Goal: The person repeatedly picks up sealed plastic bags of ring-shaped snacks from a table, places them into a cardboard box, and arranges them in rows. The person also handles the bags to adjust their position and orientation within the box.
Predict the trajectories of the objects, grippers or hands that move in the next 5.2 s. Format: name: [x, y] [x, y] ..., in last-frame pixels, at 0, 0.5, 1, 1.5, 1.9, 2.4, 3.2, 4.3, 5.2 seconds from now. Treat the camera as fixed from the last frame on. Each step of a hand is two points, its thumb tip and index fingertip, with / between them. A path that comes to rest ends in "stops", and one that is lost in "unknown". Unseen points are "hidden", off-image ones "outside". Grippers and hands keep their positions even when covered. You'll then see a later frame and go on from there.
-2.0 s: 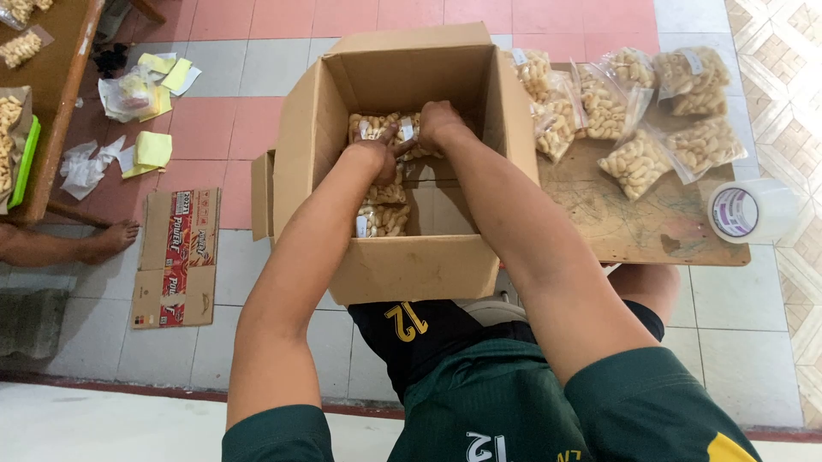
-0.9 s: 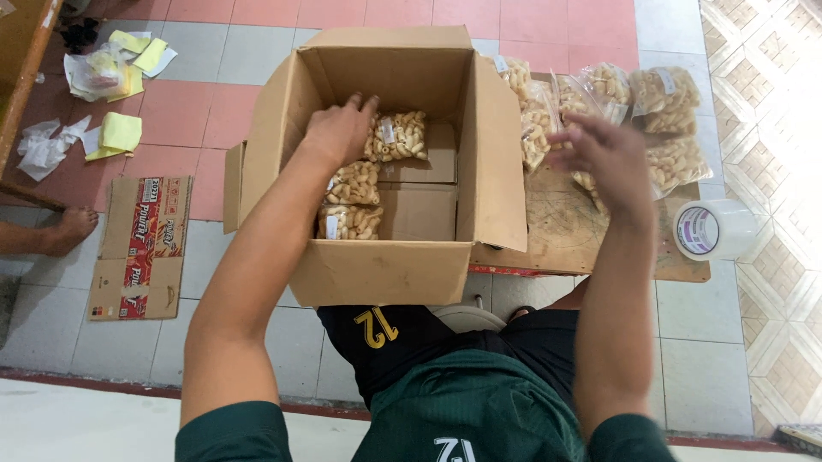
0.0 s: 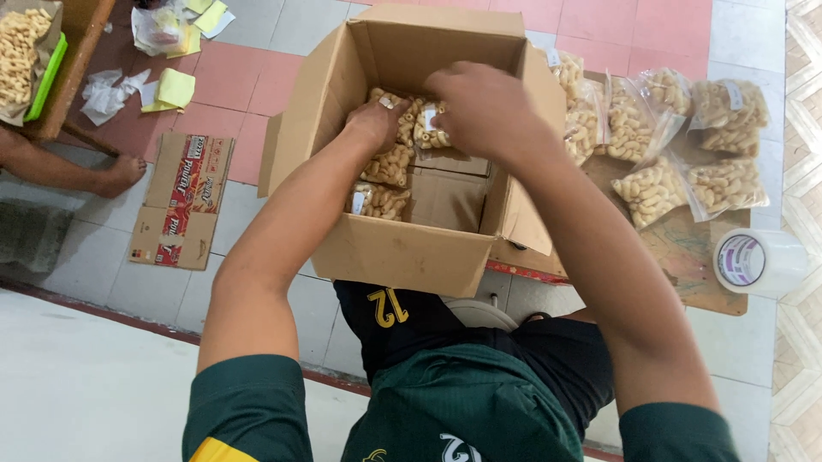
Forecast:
clear bag of ring snacks: [429, 126] [450, 143] [452, 143] [463, 138] hidden hidden [477, 124] stops
clear bag of ring snacks: [393, 113] [400, 113] [405, 113] [422, 120] [436, 126] [432, 125] [433, 134] [427, 135] [426, 131]
clear bag of ring snacks: [389, 164] [389, 164] [389, 164] [389, 164] [389, 164] [382, 168] [400, 134] [384, 142] [386, 125]
left hand: [388, 134]/[411, 100] [389, 138]/[413, 106] [389, 139]/[417, 112] [402, 141]/[403, 98] [392, 141]/[410, 85] [401, 183]/[390, 144] [382, 153]/[399, 108] [378, 146]/[386, 120] [389, 177]/[393, 152]
right hand: [436, 117]/[437, 95] [464, 143]/[459, 131] [455, 108]/[461, 114] [472, 119]/[469, 112] [466, 109]/[461, 102] [451, 111]/[444, 108] [430, 135]/[412, 111] [408, 125]/[389, 103] [403, 110]/[400, 98]

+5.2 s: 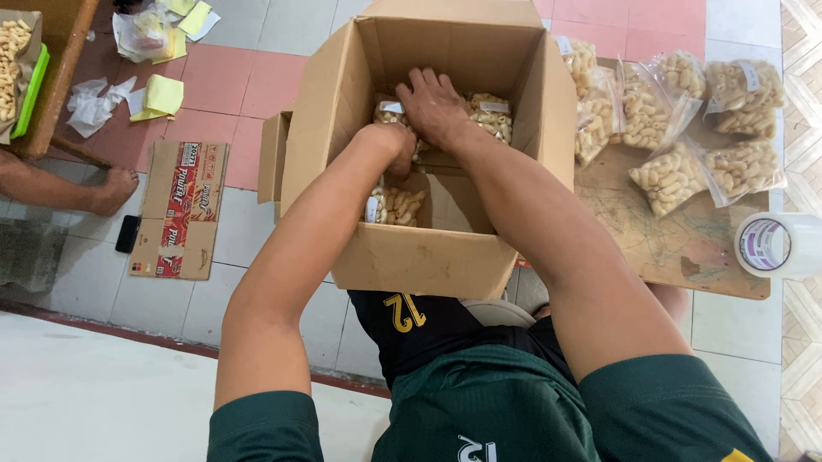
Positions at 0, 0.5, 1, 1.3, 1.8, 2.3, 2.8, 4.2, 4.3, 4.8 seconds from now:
clear bag of ring snacks: [668, 178] [668, 178] [668, 178] [668, 178] [668, 178] [679, 174] [668, 170] [646, 193] [641, 196] [642, 187]
left hand: [401, 177]/[403, 152] [398, 164]/[400, 143] [394, 159]/[402, 128] [403, 133]/[409, 120] [450, 123]/[441, 105] [622, 196]/[631, 176] [619, 182]/[620, 175] [696, 182]/[695, 158] [687, 180]/[686, 168] [697, 149]/[689, 163]
right hand: [411, 108]/[408, 95] [416, 108]/[410, 95] [439, 92]/[436, 86] [423, 18]/[413, 9] [747, 31]/[740, 23] [688, 184]/[719, 154] [670, 191]/[696, 173] [691, 203]/[698, 201] [694, 202]/[697, 203] [695, 205]/[690, 204]

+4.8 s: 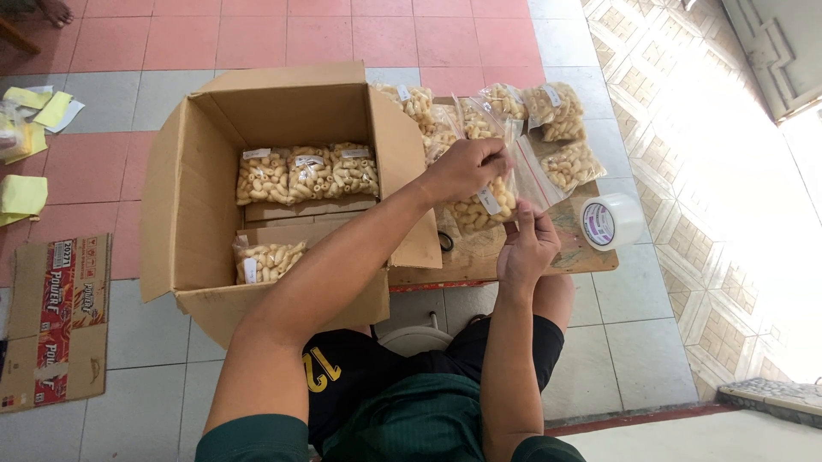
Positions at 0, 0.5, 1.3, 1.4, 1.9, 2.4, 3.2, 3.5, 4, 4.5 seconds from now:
clear bag of ring snacks: [491, 199] [478, 193] [463, 198] [464, 198] [470, 202] [515, 194] [517, 183] stops
left hand: [507, 162]/[506, 174] [501, 161]/[504, 144] [490, 158]/[495, 144] [488, 156]/[492, 143] [483, 158]/[489, 148] [517, 187]/[511, 168] [513, 202]/[520, 158] [512, 201]/[520, 158] stops
right hand: [526, 206]/[523, 206] [519, 215]/[556, 212] [438, 215]/[494, 184] [436, 216]/[499, 185] [445, 216]/[518, 194] [506, 211]/[541, 198] [520, 203]/[536, 188] [520, 204]/[533, 189] [526, 206]/[522, 194] [521, 206]/[519, 196]

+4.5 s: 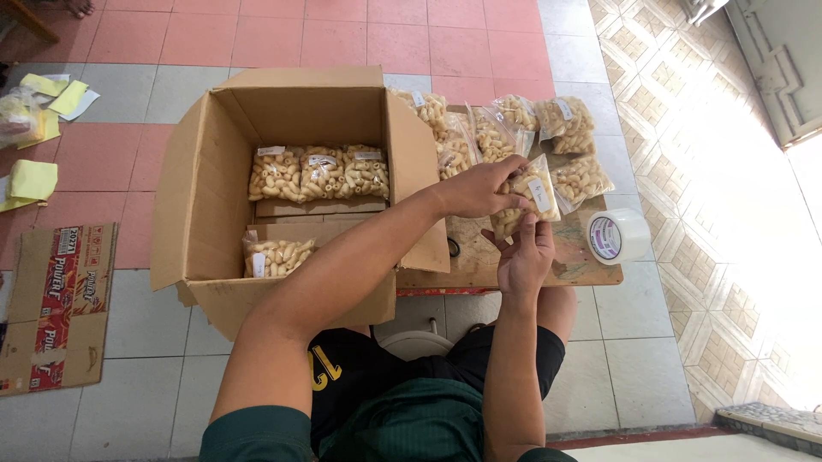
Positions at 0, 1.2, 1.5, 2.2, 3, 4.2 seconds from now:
clear bag of ring snacks: [277, 258] [277, 258] [277, 258] [277, 258] [286, 270] [306, 244]
clear bag of ring snacks: [527, 196] [398, 109] [327, 191] [365, 223] [346, 222] [346, 222]
left hand: [525, 204]/[531, 169] [416, 119]/[386, 106] [334, 191]/[332, 183] [364, 213]/[346, 222] [293, 281]/[296, 259] [315, 258]/[300, 241]
right hand: [532, 217]/[530, 207] [412, 124]/[486, 59] [333, 154]/[331, 93] [344, 202]/[335, 152] [324, 218]/[314, 187] [332, 214]/[325, 184]

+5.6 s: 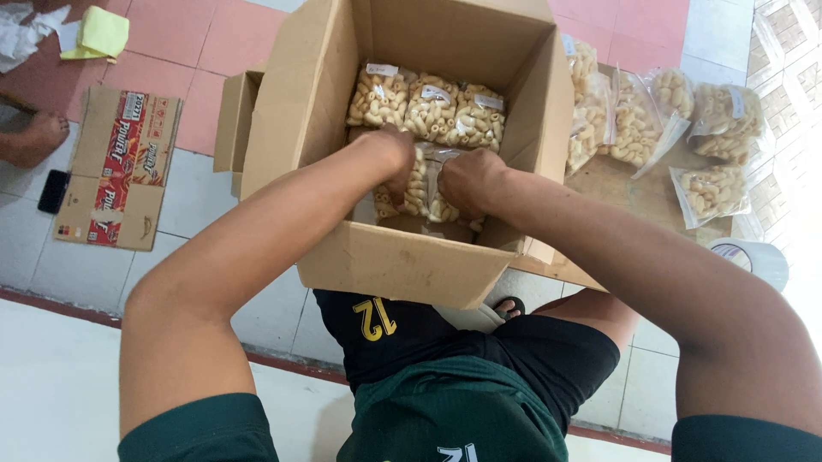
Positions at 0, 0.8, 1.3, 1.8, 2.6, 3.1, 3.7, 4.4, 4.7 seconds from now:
clear bag of ring snacks: [405, 186] [417, 177] [421, 173] [412, 168] [420, 152] [413, 168] stops
clear bag of ring snacks: [451, 190] [457, 170] [472, 177] [466, 150] [470, 163] [472, 170] stops
clear bag of ring snacks: [712, 193] [712, 193] [712, 193] [712, 193] [712, 193] [712, 193] [712, 193] [604, 192] [612, 185]
left hand: [409, 212]/[405, 153] [406, 175]/[424, 140] [408, 157]/[413, 135] [407, 237]/[402, 238] [435, 201]/[425, 199] [514, 157]/[517, 131] [519, 226]/[513, 198] [659, 172]/[656, 135] [644, 169]/[638, 159]
right hand: [464, 201]/[466, 188] [463, 191]/[468, 184] [451, 172]/[454, 152] [466, 171]/[469, 176] [450, 179]/[454, 183] [631, 92]/[632, 86] [658, 223]/[693, 207] [694, 202]/[707, 193] [679, 217]/[729, 202]

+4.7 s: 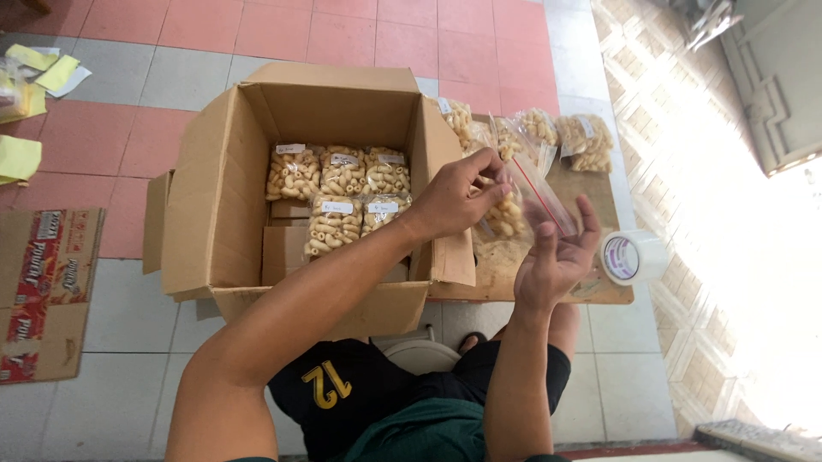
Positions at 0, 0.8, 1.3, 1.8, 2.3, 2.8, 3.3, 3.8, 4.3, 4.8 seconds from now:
clear bag of ring snacks: [511, 208] [510, 237] [508, 238] [506, 240] [506, 240] [505, 240] [502, 242] [502, 242] [513, 234] [510, 230]
left hand: [509, 189]/[502, 182] [525, 201]/[520, 212] [523, 203]/[520, 216] [522, 202]/[517, 216] [524, 205]/[516, 217] [524, 206]/[516, 218] [524, 203]/[518, 217] [524, 204]/[514, 219] [529, 211]/[528, 206] [527, 201]/[520, 203]
right hand: [546, 221]/[580, 202] [575, 229]/[569, 220] [566, 228]/[565, 228] [565, 224]/[563, 224] [568, 230]/[587, 235] [565, 228]/[581, 231] [569, 231]/[568, 230] [566, 228]/[564, 233] [564, 228]/[569, 227] [532, 237]/[566, 229]

